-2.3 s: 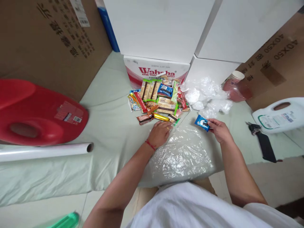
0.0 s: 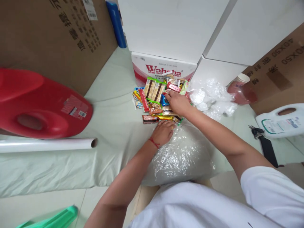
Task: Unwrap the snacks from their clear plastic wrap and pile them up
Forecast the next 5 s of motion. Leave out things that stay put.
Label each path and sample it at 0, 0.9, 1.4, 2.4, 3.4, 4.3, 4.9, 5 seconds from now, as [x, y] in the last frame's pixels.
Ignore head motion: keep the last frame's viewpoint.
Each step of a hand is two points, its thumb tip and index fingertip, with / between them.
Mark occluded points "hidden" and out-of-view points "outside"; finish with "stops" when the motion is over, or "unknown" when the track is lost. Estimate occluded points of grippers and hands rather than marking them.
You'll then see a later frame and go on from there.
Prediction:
blue cookie packet: [165, 99] [178, 146] [182, 145] stops
left hand: [172, 131]/[178, 128] [172, 129]/[177, 127] [173, 127]/[176, 127] [158, 131]/[155, 127] [159, 186]/[169, 185] [154, 169]/[157, 168] [156, 155]/[155, 156] [155, 151]/[154, 153]
right hand: [171, 100]/[166, 95] [184, 151]/[175, 141] [201, 153]/[195, 153] [188, 123]/[187, 122] [207, 175]/[203, 167] [203, 177]/[198, 164] [204, 148]/[204, 149] [203, 143]/[201, 145]

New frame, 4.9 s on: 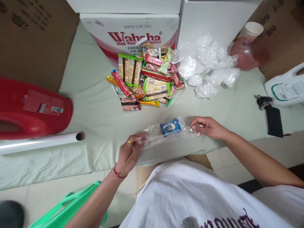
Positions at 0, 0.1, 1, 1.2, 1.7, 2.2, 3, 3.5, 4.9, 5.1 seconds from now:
clear plastic wrap sheet: [169, 133] [168, 132] [167, 129] [166, 130] [169, 138] [170, 137] [175, 135] [173, 135] [168, 137] [166, 138]
left hand: [141, 141]/[142, 143] [140, 138]/[141, 139] [140, 134]/[141, 137] [140, 142]/[142, 141] [145, 167]/[150, 166] [167, 142]/[170, 140] [159, 131]/[153, 122] [150, 132]/[142, 123] [146, 149]/[151, 149] [137, 143]/[143, 134]
right hand: [192, 129]/[193, 130] [190, 124]/[191, 126] [186, 114]/[188, 116] [184, 117]/[183, 112] [193, 167]/[192, 163] [180, 134]/[177, 130] [172, 121]/[169, 99] [169, 112]/[164, 111] [172, 137]/[163, 137] [171, 137]/[163, 137]

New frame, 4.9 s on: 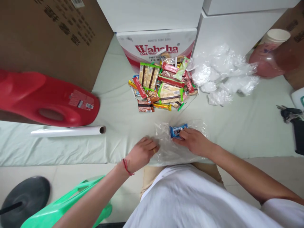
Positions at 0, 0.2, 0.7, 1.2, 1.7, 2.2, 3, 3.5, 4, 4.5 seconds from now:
blue cookie packet: [178, 131] [178, 131] [177, 131] [176, 131] [176, 130] [177, 130] [170, 131] stops
clear plastic wrap sheet: [178, 141] [175, 141] [179, 138] [183, 135] [183, 135] [182, 138] [173, 139] [167, 138] stops
left hand: [155, 149]/[160, 150] [148, 142]/[154, 134] [154, 139]/[161, 141] [159, 140]/[171, 142] [168, 138]/[175, 136] [166, 139]/[175, 134] [163, 139]/[170, 136] [169, 154]/[172, 147] [169, 156]/[166, 156] [161, 148]/[163, 148]
right hand: [181, 141]/[173, 139] [181, 140]/[172, 140] [178, 142]/[173, 140] [178, 142]/[172, 140] [177, 142]/[172, 140] [185, 148]/[179, 145] [174, 127]/[172, 128] [174, 128]/[171, 128] stops

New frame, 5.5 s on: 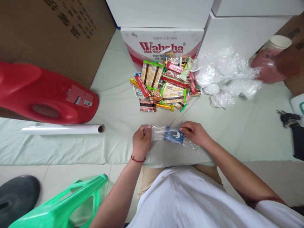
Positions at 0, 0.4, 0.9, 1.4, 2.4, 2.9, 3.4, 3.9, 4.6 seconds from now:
blue cookie packet: [174, 136] [172, 136] [167, 134] [167, 134] [176, 135] [176, 136] [171, 132] [174, 131] [170, 127]
clear plastic wrap sheet: [171, 136] [165, 135] [163, 134] [161, 133] [181, 136] [183, 138] [171, 131] [174, 130] [170, 127]
left hand: [150, 126]/[150, 134] [149, 125]/[151, 131] [157, 129]/[161, 125] [154, 128]/[150, 127] [178, 144]/[182, 137] [177, 145]/[184, 140] [176, 146]/[187, 141] [168, 146]/[174, 136] [174, 131]/[172, 121]
right hand: [180, 128]/[181, 132] [178, 138]/[172, 135] [172, 142]/[166, 138] [173, 141]/[165, 138] [189, 127]/[190, 121] [192, 139]/[196, 141] [174, 130]/[173, 133] [169, 146]/[163, 137] [196, 138]/[192, 130]

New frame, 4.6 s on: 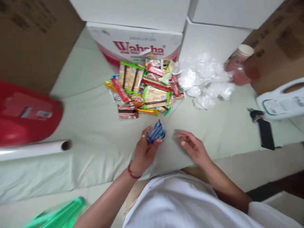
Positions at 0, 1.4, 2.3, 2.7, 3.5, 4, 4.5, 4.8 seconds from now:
blue cookie packet: [156, 132] [238, 68] stops
clear plastic wrap sheet: [156, 132] [238, 68] stops
clear plastic wrap sheet: hidden hidden [211, 72] [166, 123] [171, 128] [175, 131] [178, 146] [184, 141]
left hand: [159, 138]/[156, 128] [171, 143]/[160, 149] [156, 128]/[157, 128] [168, 129]/[164, 121] [158, 124]/[157, 125] [167, 128]/[163, 129] [163, 127]/[157, 126] [178, 138]/[175, 139]

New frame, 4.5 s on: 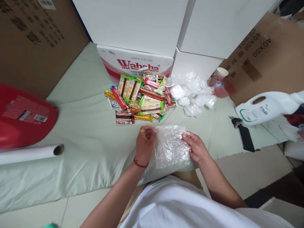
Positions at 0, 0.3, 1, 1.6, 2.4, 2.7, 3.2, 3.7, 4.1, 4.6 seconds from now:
clear plastic wrap sheet: [171, 146] [176, 142] [175, 143] [173, 142] [173, 139] [179, 147] [170, 152] [164, 151] [157, 154] [158, 146]
left hand: [157, 130]/[152, 130] [171, 139]/[169, 141] [172, 133]/[173, 134] [172, 138]/[173, 139] [155, 134]/[151, 136] [154, 129]/[152, 134] [153, 135]/[150, 139] [137, 163]/[129, 165] [135, 168]/[134, 167] [136, 164]/[142, 150]
right hand: [182, 134]/[185, 139] [181, 136]/[185, 139] [186, 132]/[183, 135] [183, 132]/[183, 137] [194, 136]/[196, 140] [203, 137]/[203, 137] [183, 137]/[181, 138] [163, 128]/[161, 129] [149, 129]/[151, 132] [149, 118]/[148, 117]

